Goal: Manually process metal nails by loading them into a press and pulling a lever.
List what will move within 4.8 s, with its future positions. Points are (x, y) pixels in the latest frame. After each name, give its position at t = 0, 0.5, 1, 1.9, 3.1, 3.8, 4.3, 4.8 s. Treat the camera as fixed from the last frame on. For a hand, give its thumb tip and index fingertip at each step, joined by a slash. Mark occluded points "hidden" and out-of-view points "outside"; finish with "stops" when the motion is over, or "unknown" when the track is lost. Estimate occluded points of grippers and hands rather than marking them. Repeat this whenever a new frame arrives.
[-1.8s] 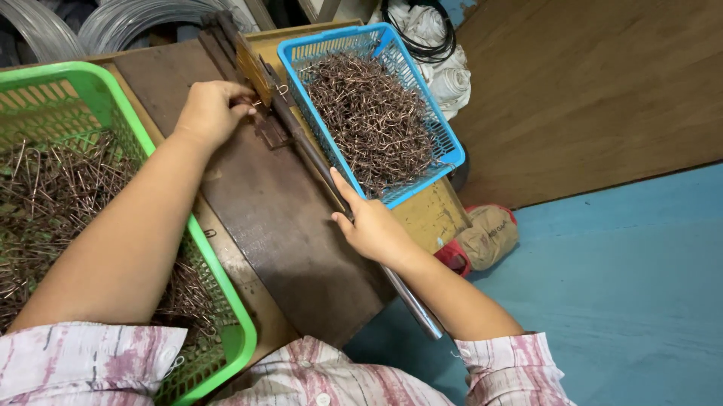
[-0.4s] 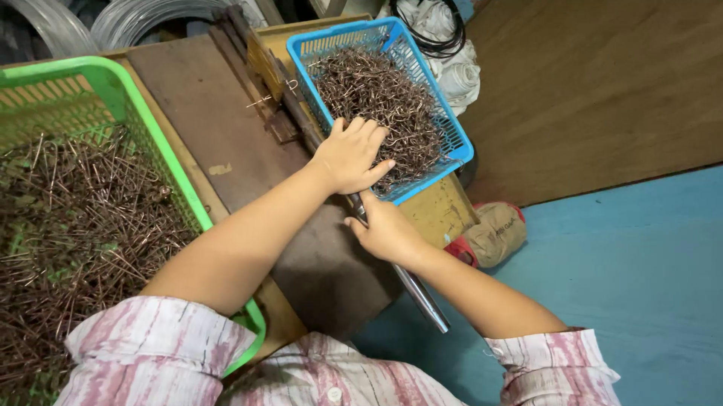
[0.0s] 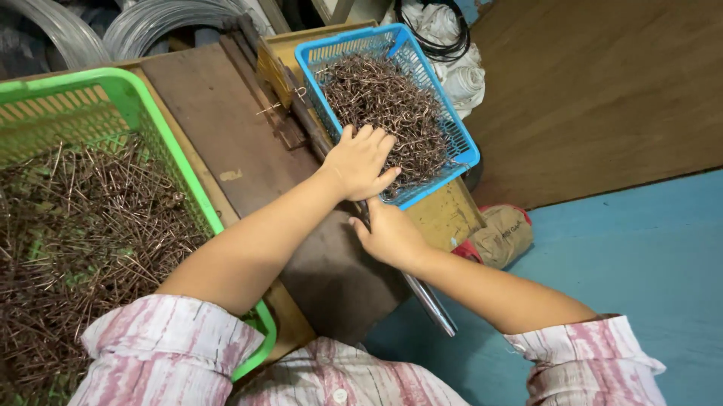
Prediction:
looped copper-colored nail: (279, 104) (279, 104) (279, 104) (279, 104) (281, 118) (285, 135) (276, 174) hidden
left hand: (399, 173)/(393, 142) (396, 179)/(392, 148) (396, 182)/(397, 144) (380, 163)/(380, 133) (271, 123)/(270, 119) (269, 154)/(271, 152) (261, 182)/(257, 179) (306, 145)/(295, 99)
right hand: (354, 220)/(367, 208) (355, 219)/(366, 212) (352, 220)/(365, 214) (346, 217)/(364, 199) (355, 231)/(357, 181) (355, 227)/(358, 179) (351, 223)/(353, 187) (353, 223)/(355, 186)

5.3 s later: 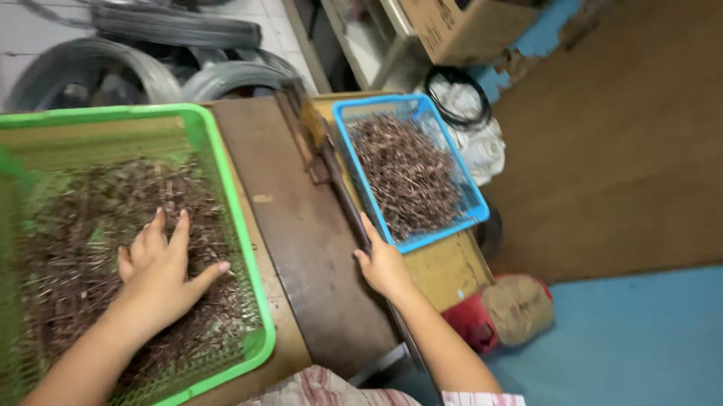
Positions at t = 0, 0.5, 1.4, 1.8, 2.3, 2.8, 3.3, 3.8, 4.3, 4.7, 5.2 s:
looped copper-colored nail: hidden hidden hidden hidden hidden (179, 233) (174, 220) (140, 212) (150, 215) (192, 221) (249, 192)
left hand: (226, 266)/(183, 213) (222, 260)/(173, 223) (202, 270)/(205, 240) (213, 262)/(211, 243) (199, 249)/(199, 236) (181, 244)/(187, 228) (179, 229)/(181, 218) (149, 213)/(156, 212) (150, 219)/(144, 189) (199, 230)/(190, 203) (242, 213)/(241, 189)

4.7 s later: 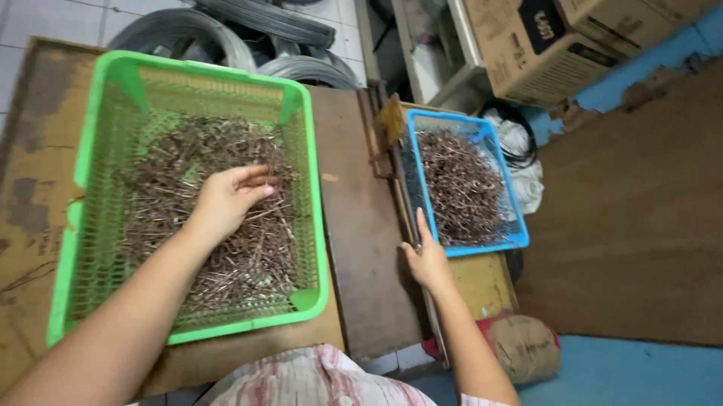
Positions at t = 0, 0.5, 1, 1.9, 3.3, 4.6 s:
long metal press lever: (410, 219) (412, 223) (413, 220) (412, 220) (426, 223) (421, 224)
looped copper-colored nail: (269, 184) (362, 165) (397, 133) (393, 137) (404, 135) (415, 140)
left hand: (274, 193)/(270, 168) (315, 187)/(318, 166) (346, 147)/(352, 140) (351, 147)/(355, 143) (369, 147)/(373, 139) (368, 115)/(356, 98)

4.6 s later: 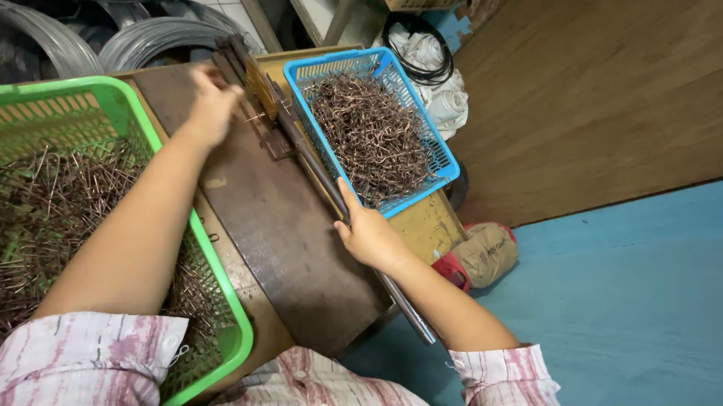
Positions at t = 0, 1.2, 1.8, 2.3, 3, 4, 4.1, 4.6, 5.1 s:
left hand: (237, 86)/(213, 69) (391, 188)/(383, 155) (390, 188)/(383, 155) (389, 191)/(383, 154) (390, 189)/(382, 154) (267, 132)/(261, 128) (271, 131)/(259, 120) (258, 119)/(254, 115) (259, 120)/(254, 118)
right hand: (336, 225)/(342, 177) (332, 225)/(348, 227) (333, 225)/(348, 228) (334, 222)/(348, 230) (335, 221)/(348, 226) (331, 231)/(334, 206) (331, 233)/(333, 197) (332, 235)/(331, 190) (334, 235)/(332, 189)

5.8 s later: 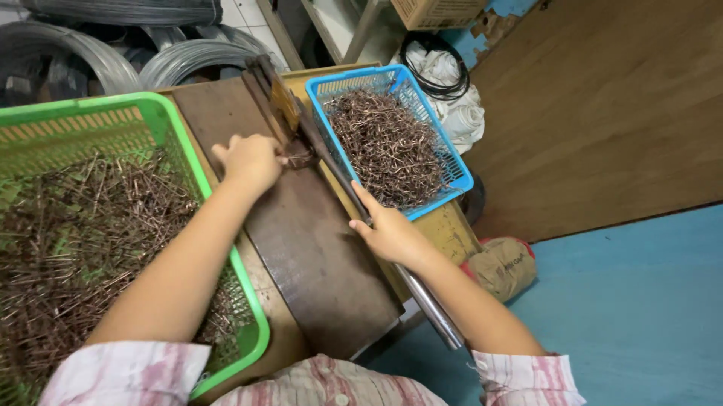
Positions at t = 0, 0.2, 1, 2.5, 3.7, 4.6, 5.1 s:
looped copper-colored nail: (293, 159) (297, 151) (290, 214) hidden hidden hidden hidden
left hand: (282, 161)/(280, 158) (290, 163)/(286, 158) (272, 206)/(264, 201) (181, 248)/(109, 213) (199, 265)/(169, 234) (180, 251)/(171, 239) (150, 232)/(146, 213)

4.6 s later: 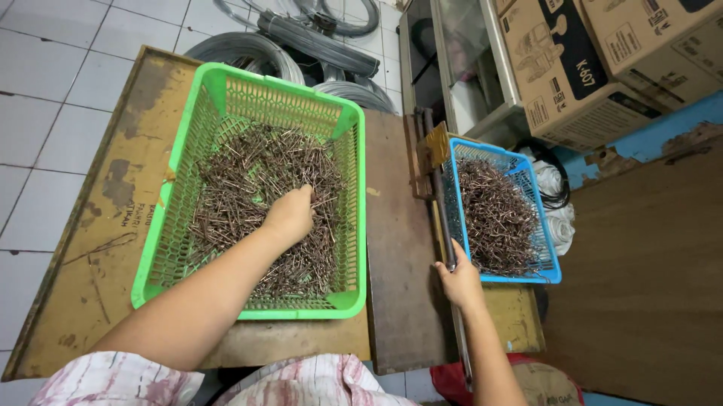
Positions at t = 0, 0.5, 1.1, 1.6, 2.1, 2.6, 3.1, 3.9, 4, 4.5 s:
long metal press lever: (447, 244) (447, 244) (448, 246) (448, 246) (447, 244) (447, 241) (448, 240) (462, 242) stops
looped copper-colored nail: hidden hidden (317, 191) (317, 182) (320, 198) (334, 188) (395, 167) (403, 168) (404, 167) (409, 167)
left hand: (311, 216)/(308, 205) (307, 191)/(309, 178) (318, 194)/(316, 187) (320, 184)/(322, 185) (311, 194)/(316, 177) (332, 204)/(331, 187) (382, 176)/(383, 168) (388, 171)/(391, 170) (390, 170)/(392, 168) (401, 170)/(403, 165)
right hand: (436, 263)/(448, 239) (436, 262)/(448, 238) (435, 263)/(447, 239) (435, 262)/(447, 238) (437, 263)/(449, 238) (438, 264)/(451, 238) (439, 265)/(455, 231) (451, 262)/(465, 225) stops

